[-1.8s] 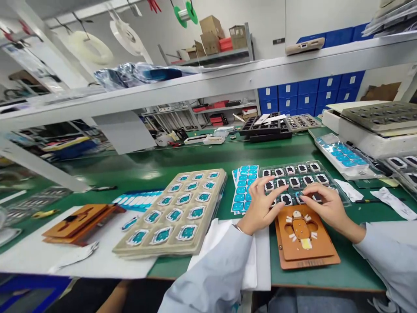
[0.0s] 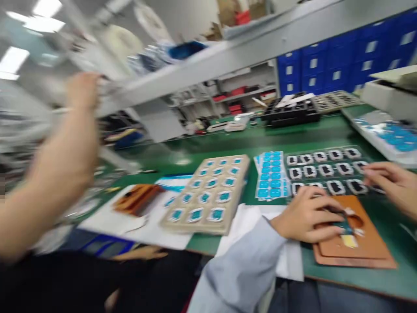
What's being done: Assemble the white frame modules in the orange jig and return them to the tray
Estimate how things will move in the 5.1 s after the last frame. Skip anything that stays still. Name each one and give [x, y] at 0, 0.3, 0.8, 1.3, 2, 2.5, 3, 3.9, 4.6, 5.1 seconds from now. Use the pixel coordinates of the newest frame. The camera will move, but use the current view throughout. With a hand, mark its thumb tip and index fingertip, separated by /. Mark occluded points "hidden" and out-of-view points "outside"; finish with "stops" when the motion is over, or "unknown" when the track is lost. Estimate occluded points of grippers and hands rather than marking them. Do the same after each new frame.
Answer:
white frame module: [356, 186] [356, 186] [364, 188] [357, 198] [350, 204] [344, 213] [354, 215] [360, 188] [354, 189] [354, 189]
blue adhesive film piece: [343, 225] [344, 222] [345, 223] [345, 222] [343, 217] [342, 220] [347, 220] [359, 188] hidden hidden
left hand: [348, 232]/[346, 222] [341, 230]/[334, 229] [346, 248]/[349, 231] [346, 250]/[350, 231] [349, 237]/[339, 211] [351, 241]/[338, 209] [355, 250]/[351, 200] [277, 196]/[272, 188] [283, 198]/[276, 190] [298, 187]/[301, 185]

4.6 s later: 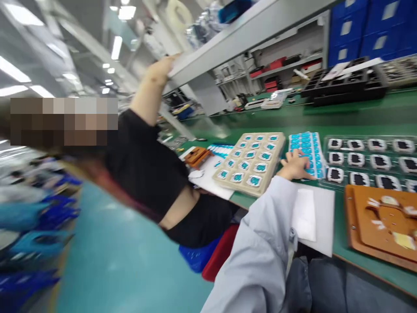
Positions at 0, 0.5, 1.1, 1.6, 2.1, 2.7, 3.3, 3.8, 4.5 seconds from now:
white frame module: hidden hidden outside outside outside [411, 210] [406, 210] [404, 209] outside
blue adhesive film piece: hidden hidden [395, 215] [404, 217] [404, 216] [407, 213] [403, 212] [402, 211] outside
left hand: [313, 180]/[307, 170] [337, 170]/[340, 170] [373, 207]/[396, 212] [376, 209]/[385, 217] [378, 222]/[393, 223] [393, 229]/[384, 202] [392, 234]/[389, 200] [390, 229]/[390, 203] [341, 164]/[337, 150]

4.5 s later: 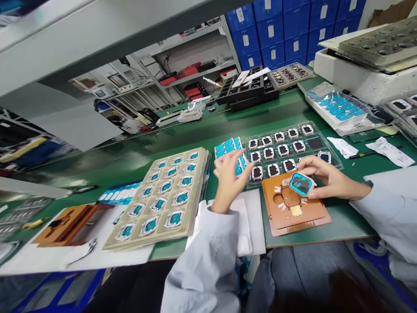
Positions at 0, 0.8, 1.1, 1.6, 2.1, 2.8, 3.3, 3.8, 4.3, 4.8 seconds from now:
white frame module: [302, 184] [316, 144] [316, 142] hidden hidden [315, 143] stops
white frame module: [299, 146] [299, 146] [299, 146] [299, 146] [301, 145] [298, 183] [299, 179] [298, 178] [290, 192] [290, 194]
blue adhesive film piece: [301, 184] [316, 144] [316, 142] hidden hidden [314, 143] stops
blue adhesive film piece: hidden hidden hidden [238, 168] [292, 195] stops
left hand: [253, 166]/[250, 153] [243, 177]/[231, 173] [245, 178]/[231, 174] [240, 173]/[237, 169] [287, 204]/[298, 202] [290, 238]/[293, 196] [288, 240]/[295, 199] [287, 237]/[296, 199] [294, 217]/[283, 184] [296, 213]/[286, 184]
right hand: [304, 198]/[296, 171] [314, 147]/[311, 142] [318, 143]/[312, 144] [301, 158]/[295, 153] [305, 149]/[302, 148] [308, 194]/[299, 184] [307, 189]/[304, 181] [308, 185]/[303, 182] [303, 199]/[295, 196] [299, 202]/[291, 197]

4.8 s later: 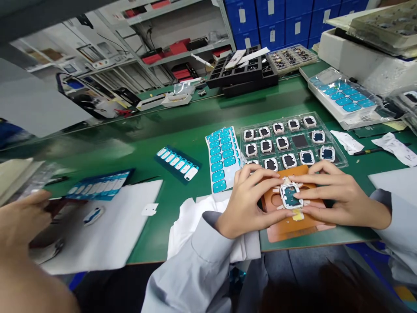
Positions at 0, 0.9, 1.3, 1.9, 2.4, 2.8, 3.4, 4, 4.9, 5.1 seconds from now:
white frame module: [291, 195] [299, 195] [310, 181] [327, 154] stops
white frame module: [309, 121] [309, 121] [309, 121] [309, 121] [309, 121] [309, 121] [310, 122] [305, 170] [303, 181] [300, 186]
blue adhesive film piece: [291, 197] [298, 195] [309, 181] [327, 154] stops
blue adhesive film piece: hidden hidden hidden hidden hidden hidden [236, 158] [291, 198] [292, 200] [293, 201]
left hand: [297, 217]/[287, 183] [284, 204]/[283, 161] [237, 161]/[229, 160] [236, 162]/[225, 162] [235, 164]/[225, 163] unknown
right hand: [302, 205]/[293, 199] [301, 210]/[296, 179] [313, 184]/[296, 160] [310, 140]/[309, 137] [296, 147]/[289, 141] [306, 132]/[303, 125] [305, 133]/[301, 128] [313, 166]/[309, 167] [311, 190]/[306, 182] [307, 197]/[301, 185]

